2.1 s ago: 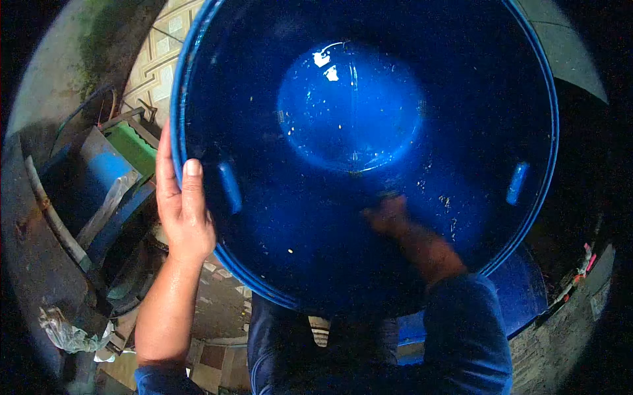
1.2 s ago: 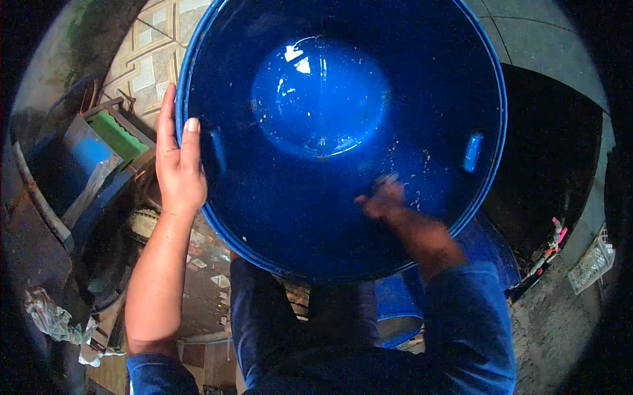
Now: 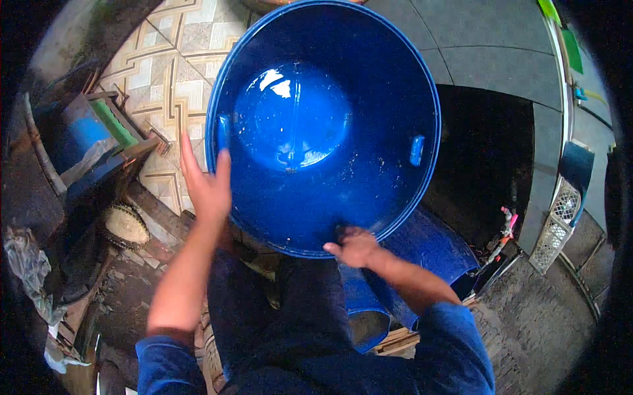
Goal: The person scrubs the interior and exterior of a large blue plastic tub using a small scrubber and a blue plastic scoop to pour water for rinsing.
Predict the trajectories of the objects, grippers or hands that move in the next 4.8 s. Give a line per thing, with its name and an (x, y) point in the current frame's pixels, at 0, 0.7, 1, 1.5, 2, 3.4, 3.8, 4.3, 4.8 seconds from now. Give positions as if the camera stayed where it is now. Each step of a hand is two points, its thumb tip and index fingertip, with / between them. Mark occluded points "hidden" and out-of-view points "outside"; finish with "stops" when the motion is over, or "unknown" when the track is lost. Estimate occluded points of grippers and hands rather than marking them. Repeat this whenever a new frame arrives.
large blue plastic tub: (318, 128) (299, 116) (297, 113) (278, 121) (252, 121) (254, 149) (262, 157) (260, 163) (260, 157)
steel wool scrubber: (345, 232) (388, 170) (369, 183) (341, 201) (321, 198) (316, 162) (223, 149) (282, 174) (328, 147)
left hand: (227, 154)/(184, 135) (190, 152)/(157, 132) (216, 194)/(178, 183) (161, 133)/(148, 101) (172, 116)/(165, 82) (107, 160)/(101, 134) (99, 171)/(85, 150) (69, 178)/(54, 165) (85, 179)/(61, 160)
right hand: (333, 240)/(348, 228) (369, 198)/(378, 195) (387, 164)/(387, 158) (326, 214)/(333, 212) (304, 213)/(315, 193) (297, 178)/(301, 163) (218, 164)/(227, 159) (261, 177)/(274, 167) (303, 150)/(323, 147)

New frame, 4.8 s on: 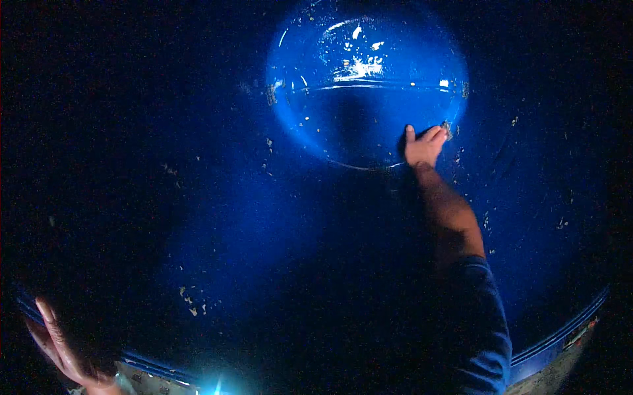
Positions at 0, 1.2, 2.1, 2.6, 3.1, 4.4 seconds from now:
large blue plastic tub: (341, 166) (339, 156) (345, 143) (417, 133) (433, 182) (433, 131)
steel wool scrubber: (444, 130) (455, 88) (456, 81) (256, 187) (419, 257) hidden
right hand: (406, 132)/(437, 128) (421, 102)/(451, 89) (447, 104)/(452, 85) (249, 230)/(263, 194) (404, 268)/(415, 241) unknown

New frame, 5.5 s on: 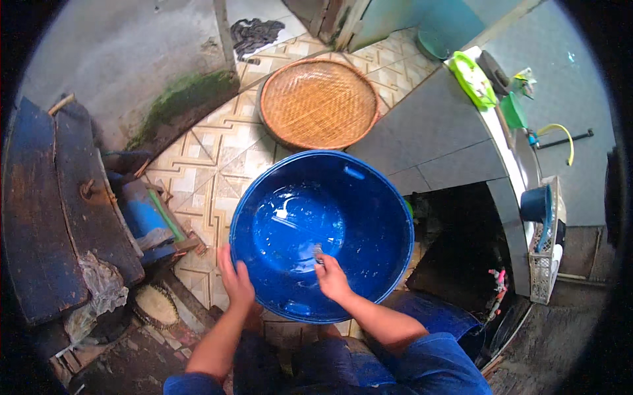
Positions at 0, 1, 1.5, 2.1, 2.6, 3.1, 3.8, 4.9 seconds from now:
steel wool scrubber: (318, 255) (318, 291) (357, 282) (353, 291) (319, 291) (240, 305) (258, 300) (314, 206)
blue plastic water scoop: (536, 205) (540, 205) (470, 341) (440, 338) (472, 349) (354, 289) (399, 307) (467, 360)
left hand: (242, 263)/(228, 244) (308, 276)/(324, 274) (362, 262)/(365, 269) (358, 271)/(362, 277) (316, 278)/(323, 277) (228, 296)/(238, 291) (263, 300)/(258, 279) (304, 228)/(314, 203)
right hand: (314, 268)/(315, 257) (529, 221)/(523, 219) (444, 356)/(442, 355) (427, 348)/(423, 346) (460, 378)/(456, 374) (376, 287)/(376, 295) (400, 319)/(397, 324) (444, 366)/(444, 367)

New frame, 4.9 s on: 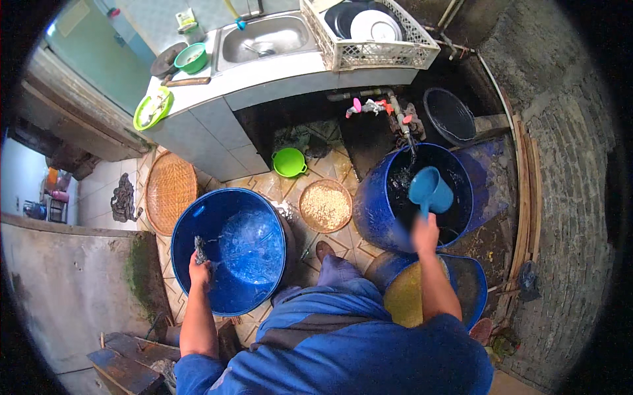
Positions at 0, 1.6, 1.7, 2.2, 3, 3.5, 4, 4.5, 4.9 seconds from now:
steel wool scrubber: (201, 251) (217, 301) (223, 299) (300, 252) (217, 251) (208, 302) (216, 293) (224, 275) (270, 235)
blue plastic water scoop: (430, 191) (215, 283) (217, 282) (263, 236) (433, 190) (411, 199) (370, 196) (220, 262) (246, 221)
left hand: (209, 264)/(201, 249) (233, 304)/(230, 299) (237, 304)/(235, 299) (300, 257)/(296, 251) (227, 259)/(220, 254) (220, 303)/(215, 301) (228, 295)/(223, 295) (232, 265)/(233, 266) (269, 235)/(268, 232)
right hand: (419, 217)/(424, 216) (240, 286)/(239, 281) (242, 286)/(241, 282) (300, 259)/(293, 251) (428, 218)/(436, 212) (426, 205)/(424, 208) (410, 227)/(410, 219) (270, 268)/(267, 260) (285, 255)/(283, 246)

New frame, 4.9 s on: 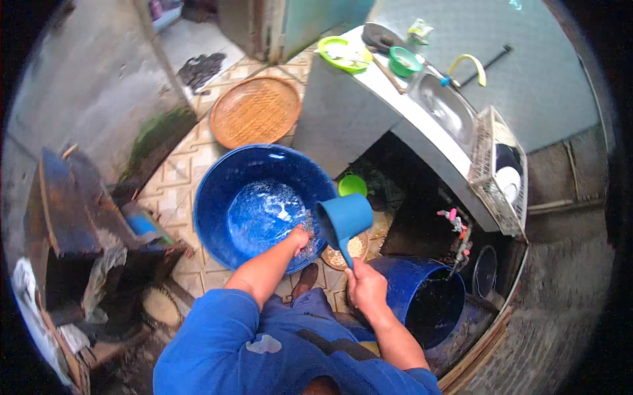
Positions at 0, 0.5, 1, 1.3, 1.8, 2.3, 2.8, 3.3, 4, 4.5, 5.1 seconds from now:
large blue plastic tub: (265, 208) (265, 208) (265, 208) (265, 208) (265, 208) (265, 208) (265, 208) (266, 214) (234, 213) (247, 207) (249, 208)
steel wool scrubber: (308, 229) (330, 189) (410, 106) (420, 95) hidden hidden hidden hidden hidden hidden hidden
blue plastic water scoop: (344, 218) (436, 231) (438, 314) (418, 319) (435, 311) (365, 244) (284, 184) (310, 224) (300, 183) (332, 172) (339, 183)
left hand: (313, 231)/(311, 227) (340, 186)/(338, 180) (419, 117)/(394, 105) (357, 182)/(345, 171) (256, 229)/(249, 226) (277, 218)/(271, 216) (224, 210)/(212, 203) (213, 247)/(211, 243) (247, 200)/(240, 200) (170, 232)/(172, 238) (167, 232)/(180, 234)
right hand: (349, 271)/(353, 263) (411, 279)/(418, 272) (416, 334)/(419, 333) (407, 327)/(410, 328) (433, 330)/(430, 329) (383, 284)/(384, 280) (299, 238)/(300, 228) (323, 261)/(326, 262) (301, 221)/(304, 221) (327, 195)/(328, 199) (337, 205)/(333, 209)

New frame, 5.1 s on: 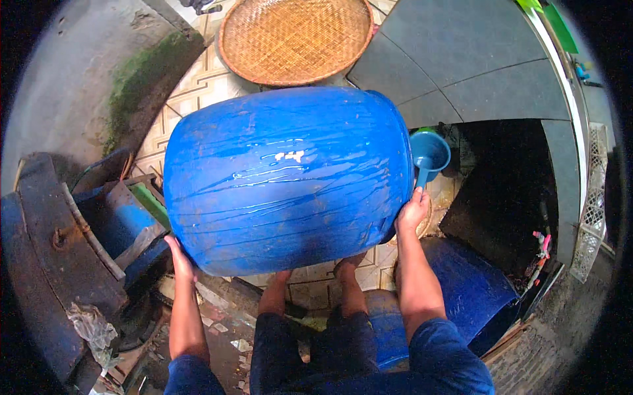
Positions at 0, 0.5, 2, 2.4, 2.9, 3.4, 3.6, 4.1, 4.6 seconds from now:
large blue plastic tub: (289, 180) (274, 189) hidden (347, 204) stops
blue plastic water scoop: (428, 153) (416, 162) (490, 335) (468, 318) (494, 342) (450, 266) (453, 247) (522, 226) (598, 159)
left hand: (165, 235)/(186, 223) (228, 337)/(208, 253) unknown
right hand: (421, 187)/(413, 191) (406, 172)/(403, 176) (461, 357)/(462, 355) (460, 327)/(458, 328) (474, 379)/(473, 373) (451, 318)/(452, 308) (441, 308)/(445, 297) (523, 307)/(516, 292) (596, 234)/(592, 223)

